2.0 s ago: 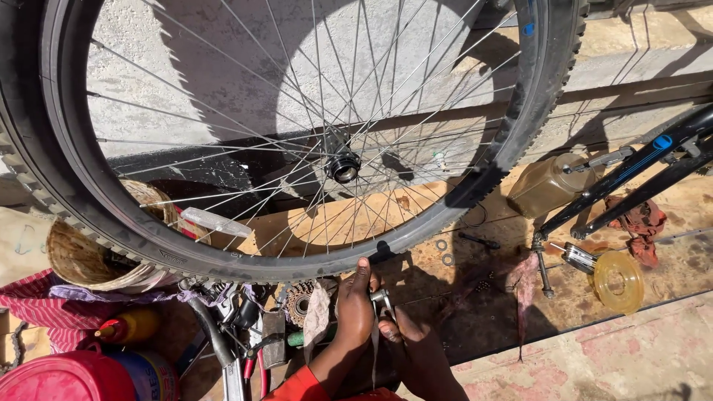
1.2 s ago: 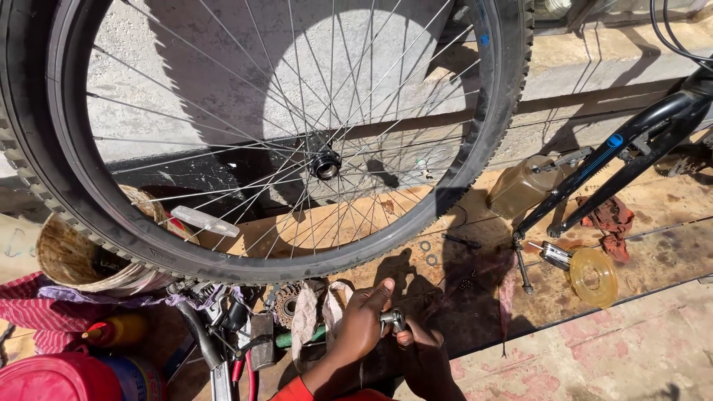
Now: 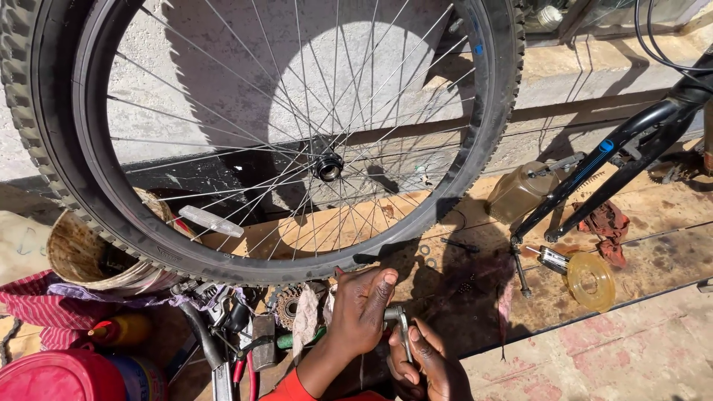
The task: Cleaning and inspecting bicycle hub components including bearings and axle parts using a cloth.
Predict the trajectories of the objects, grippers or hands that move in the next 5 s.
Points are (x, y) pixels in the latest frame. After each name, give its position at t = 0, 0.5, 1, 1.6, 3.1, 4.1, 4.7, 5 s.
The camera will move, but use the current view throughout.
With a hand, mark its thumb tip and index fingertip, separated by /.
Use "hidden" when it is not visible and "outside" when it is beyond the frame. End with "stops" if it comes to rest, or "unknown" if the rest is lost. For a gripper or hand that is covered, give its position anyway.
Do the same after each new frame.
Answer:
long dark hub axle: (460, 245) (460, 245) (460, 245) (460, 245) (460, 245) (467, 243) (470, 240) (471, 322)
short axle piece with cone nut: (393, 313) (387, 319) (395, 327) (394, 329) (397, 331) (423, 301) stops
flat black cone spanner: hidden hidden hidden hidden (394, 333) (303, 334) (311, 334) (365, 324)
small steel open-end spanner: (405, 336) (432, 312) (422, 312) (419, 314) (439, 321) (488, 245) (488, 248) (477, 388)
left hand: (389, 275)/(376, 307) (382, 271)/(369, 316) (390, 287)/(385, 322) (389, 286)/(384, 328) (386, 286)/(402, 321) (280, 278)/(315, 311) (286, 277)/(318, 308) (339, 263)/(360, 287)
right hand: (410, 324)/(387, 343) (417, 318)/(423, 319) (410, 323)/(399, 330) (406, 330)/(397, 321) (413, 325)/(406, 323) (478, 252)/(483, 249) (481, 256)/(487, 265) (485, 327)/(475, 335)

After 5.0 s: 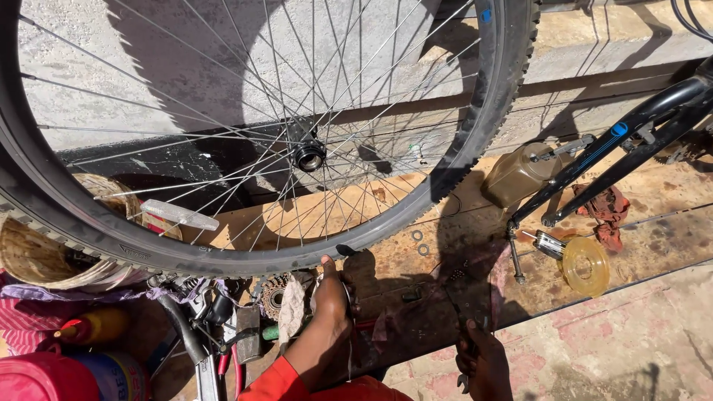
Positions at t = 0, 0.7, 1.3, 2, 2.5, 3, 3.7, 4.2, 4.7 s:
long dark hub axle: (458, 315) (437, 324) (421, 311) (473, 329) (468, 319) (459, 322) stops
flat black cone spanner: (349, 317) (376, 299) stops
small steel open-end spanner: (462, 379) (460, 335) (446, 325) (505, 359) (482, 346) (477, 345) (491, 335) (485, 344) (490, 339)
small pink cloth scrap: (384, 327) (384, 327) (384, 327) (427, 330) (449, 341) (466, 348) (459, 327) (464, 342) (464, 344)
left hand: (321, 256)/(343, 280) (338, 302)/(334, 292) (369, 320)/(357, 310) (418, 322)/(408, 327) (455, 336)/(462, 332) (472, 339)/(469, 342) (465, 336)/(469, 339) (470, 334)/(471, 340) (459, 335)/(465, 340)
right hand: (472, 318)/(462, 326) (448, 335)/(452, 352) (430, 328)/(430, 330) (475, 355)/(479, 348) (476, 348)/(484, 357) (481, 353)/(474, 338) (477, 325)/(484, 360) (484, 346)/(476, 326) (477, 332)/(483, 359)

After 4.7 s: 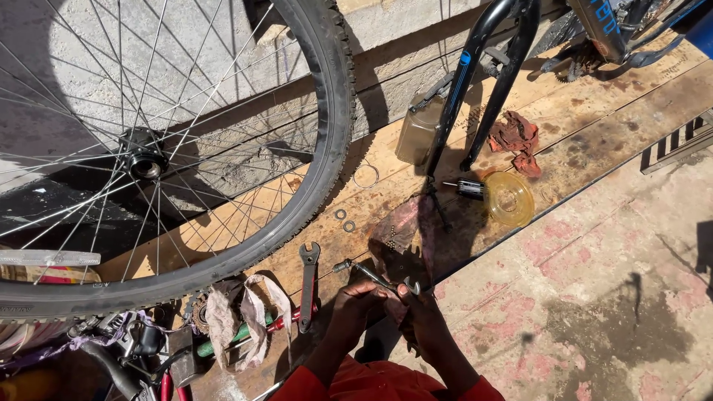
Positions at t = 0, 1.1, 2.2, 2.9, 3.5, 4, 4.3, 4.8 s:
long dark hub axle: (378, 278) (374, 274) (383, 283) (426, 278) (388, 274) (388, 280) (387, 285) (404, 271)
small steel open-end spanner: (412, 288) (408, 289) (421, 287) (469, 288) (405, 290) (414, 289) (420, 288) (428, 286)
small pink cloth scrap: (394, 301) (388, 286) (387, 277) (375, 279) (384, 278) (383, 268) (380, 275) (392, 278)
left hand: (384, 294)/(389, 296) (392, 291)/(392, 307) (391, 290)/(397, 286) (373, 280)/(376, 286) (372, 280)/(377, 279) (385, 285)/(382, 278) (377, 269)/(378, 263) (381, 279)/(381, 269)
right hand: (399, 286)/(410, 310) (402, 295)/(409, 312) (404, 292)/(403, 300) (446, 287)/(445, 289) (396, 292)/(404, 298) (392, 301)/(404, 301) (387, 314)/(399, 303) (422, 288)/(411, 305)

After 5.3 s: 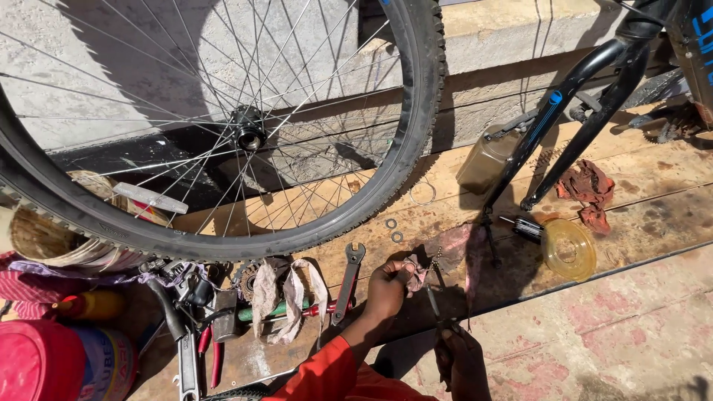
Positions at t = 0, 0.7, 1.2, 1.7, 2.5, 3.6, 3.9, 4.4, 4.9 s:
long dark hub axle: (436, 307) (431, 311) (292, 309) (273, 344) (245, 333) (236, 293) (224, 327) (256, 326) (278, 326)
small pink cloth scrap: (413, 273) (409, 252) stops
whitish rag with trailing strip: (275, 296) (283, 293) (269, 303) (251, 323) (226, 328) (245, 324) (220, 290) (230, 308) (186, 285)
left hand: (410, 269)/(410, 276) (268, 283)/(262, 285) (245, 300)/(257, 314) (244, 337)/(240, 334) (223, 347)/(196, 343) (218, 312)/(239, 315) (208, 285)/(235, 292) (195, 285)/(227, 277) (188, 271)/(180, 282)
right hand: (445, 328)/(445, 349) (436, 338)/(433, 344) (289, 317)/(299, 309) (255, 357)/(260, 340) (270, 341)/(281, 321) (250, 309)/(256, 312) (217, 339)/(234, 328) (230, 337)/(254, 314) (300, 333)/(289, 342)

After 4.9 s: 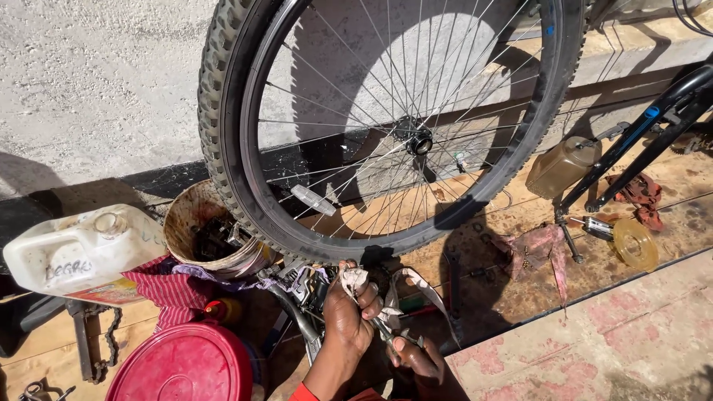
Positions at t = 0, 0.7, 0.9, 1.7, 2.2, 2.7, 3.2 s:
long dark hub axle: (385, 332) (425, 323) (414, 326) (408, 336) (417, 319) (427, 294) (418, 308)
whitish rag with trailing strip: (359, 284) (408, 286) (405, 286) (377, 275) (395, 284) (385, 312) (410, 341)
left hand: (353, 271)/(352, 281) (408, 283)/(377, 277) (400, 280)/(384, 287) (373, 274)/(383, 282) (383, 267)/(402, 260) (376, 302)/(387, 262) (407, 298)/(424, 297)
right hand: (411, 337)/(399, 347) (414, 320)/(401, 327) (408, 326)/(398, 323) (403, 342)/(401, 343) (413, 326)/(409, 323) (433, 321)/(442, 319) (434, 317)/(445, 293)

